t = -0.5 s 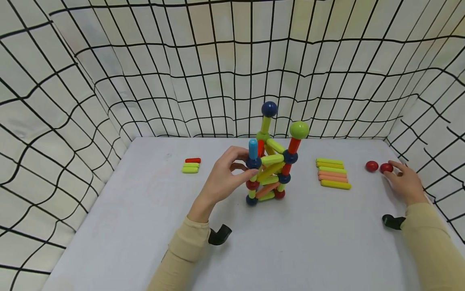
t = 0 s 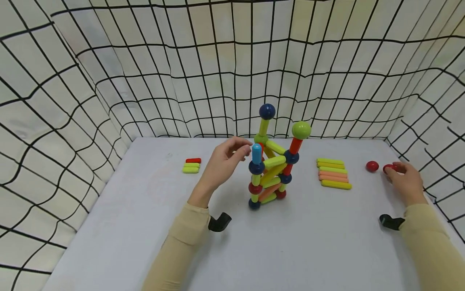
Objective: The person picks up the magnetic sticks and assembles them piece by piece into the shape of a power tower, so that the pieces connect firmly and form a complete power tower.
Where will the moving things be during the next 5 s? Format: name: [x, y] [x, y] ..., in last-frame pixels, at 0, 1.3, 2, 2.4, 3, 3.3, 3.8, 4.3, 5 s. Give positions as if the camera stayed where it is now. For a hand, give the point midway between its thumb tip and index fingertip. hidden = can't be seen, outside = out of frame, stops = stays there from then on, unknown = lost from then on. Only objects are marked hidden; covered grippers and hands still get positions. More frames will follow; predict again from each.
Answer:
red magnetic ball: [389, 169] [288, 173] [299, 135] [294, 133] [291, 134] stops
long yellow magnetic stick: [336, 184] [336, 184] [336, 184] [336, 184] [336, 184] [336, 184] [332, 183] [333, 187] [312, 153]
left hand: [241, 146] [247, 137] [242, 147] stops
right hand: [379, 165] [277, 171] [290, 132] [286, 131] [289, 131] [317, 142] [323, 181] [325, 187] [302, 151]

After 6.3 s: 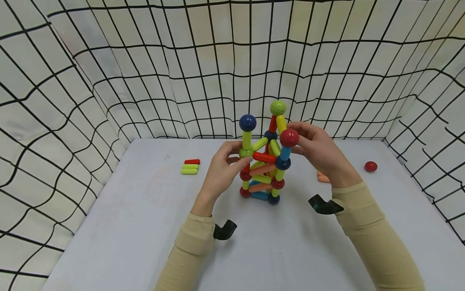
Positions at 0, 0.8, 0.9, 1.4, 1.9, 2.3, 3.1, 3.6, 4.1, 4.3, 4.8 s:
red magnetic ball: [289, 138] [289, 138] [289, 138] [294, 131] [296, 112] [293, 110] [286, 110] stops
long yellow magnetic stick: [282, 127] [279, 132] [279, 132] [276, 130] [268, 126] [268, 128] [265, 132] stops
long orange magnetic stick: [324, 179] [324, 179] [324, 179] [324, 179] [324, 179] [324, 179] [330, 180] [329, 185] [315, 170] [307, 154] [290, 131]
left hand: [240, 151] [240, 151] [240, 151] [241, 154] [260, 169] [251, 158] [239, 147] stops
right hand: [275, 132] [279, 142] [281, 150] [279, 155] [277, 140] [283, 140] [325, 177] [317, 186] [304, 164] [297, 147] [281, 132]

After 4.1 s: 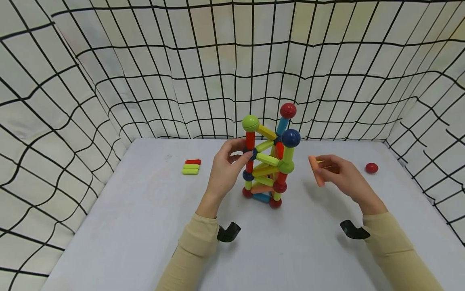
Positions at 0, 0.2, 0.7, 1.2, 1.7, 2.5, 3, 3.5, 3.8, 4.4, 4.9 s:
red magnetic ball: [288, 111] [288, 111] [288, 111] [288, 111] [288, 111] [259, 109] [251, 117] [246, 122] stops
long yellow magnetic stick: [267, 133] [267, 133] [267, 133] [267, 133] [267, 133] [265, 140] [264, 144] stops
long orange magnetic stick: [316, 171] [308, 154] [291, 131] [287, 126] [286, 126] [273, 130] [266, 128] [263, 132] stops
long orange magnetic stick: [324, 176] [324, 176] [324, 176] [324, 176] [324, 176] [324, 176] [324, 176] [324, 176] [329, 176] [330, 184] [322, 181]
left hand: [240, 147] [240, 148] [240, 148] [240, 147] [240, 147] [245, 157] [246, 157] [238, 146] stops
right hand: [305, 165] [299, 148] [282, 132] [279, 132] [282, 142] [282, 151] [283, 143] [317, 164] [322, 177] [320, 184] [310, 177]

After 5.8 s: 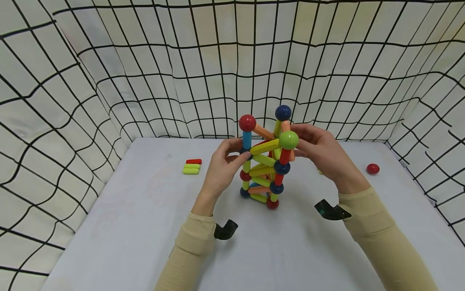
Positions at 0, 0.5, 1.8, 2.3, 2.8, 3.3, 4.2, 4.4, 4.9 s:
red magnetic ball: [247, 123] [247, 123] [247, 123] [257, 112] stops
long orange magnetic stick: [264, 133] [264, 133] [264, 133] [270, 125] stops
long orange magnetic stick: [286, 129] [284, 127] [281, 128] [286, 140] [281, 144] stops
short lime magnetic stick: [191, 171] [191, 171] [191, 171] [191, 171] [195, 173] [198, 174] [253, 128] [256, 125] [259, 124]
left hand: [237, 147] [237, 148] [239, 148] [242, 138] [197, 158] [189, 174] [238, 125] [242, 123] [245, 121]
right hand: [278, 135] [274, 133] [269, 156] [272, 163] [273, 168] stops

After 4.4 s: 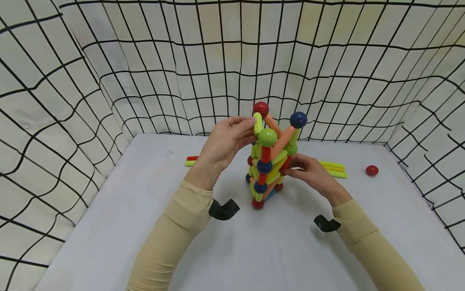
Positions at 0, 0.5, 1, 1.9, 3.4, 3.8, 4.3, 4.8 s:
long orange magnetic stick: [282, 143] [282, 143] [282, 143] [282, 142] [288, 138] [288, 138] [288, 138] [292, 133]
short lime magnetic stick: [258, 123] [261, 122] [263, 121] [263, 122] [266, 127] [266, 127] [266, 127] [269, 128]
short lime magnetic stick: [190, 163] [190, 163] [190, 163] [190, 163] hidden [197, 163] [208, 163] [246, 152]
short red magnetic stick: [193, 158] [193, 158] [193, 158] [193, 158] [193, 158] [193, 158] [206, 154] [211, 150]
left hand: [244, 121] [247, 119] [249, 121] [257, 156] [210, 149] [190, 161] [201, 162] [243, 143]

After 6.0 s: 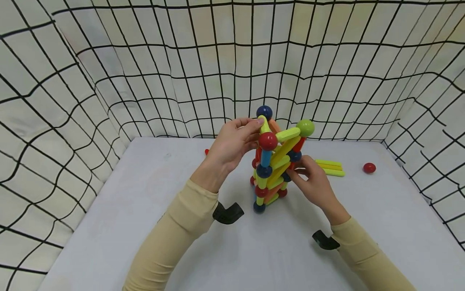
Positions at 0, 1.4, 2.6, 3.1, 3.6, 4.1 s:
red magnetic ball: [268, 141] [268, 141] [289, 141] [302, 123] stops
long yellow magnetic stick: [286, 149] [286, 149] hidden [273, 125] stops
long orange magnetic stick: [275, 126] [275, 126] [264, 149] [283, 147] stops
short lime magnetic stick: [288, 134] [288, 134] [285, 125] [282, 116] stops
short lime magnetic stick: [264, 124] [266, 126] [268, 134] [285, 131] stops
short red magnetic stick: [207, 152] [207, 152] [207, 152] [207, 152] [209, 155] [231, 144]
left hand: [251, 122] [249, 116] [241, 143] [209, 140] [200, 157] [223, 142]
right hand: [279, 166] [277, 167] [269, 180] [278, 164] stops

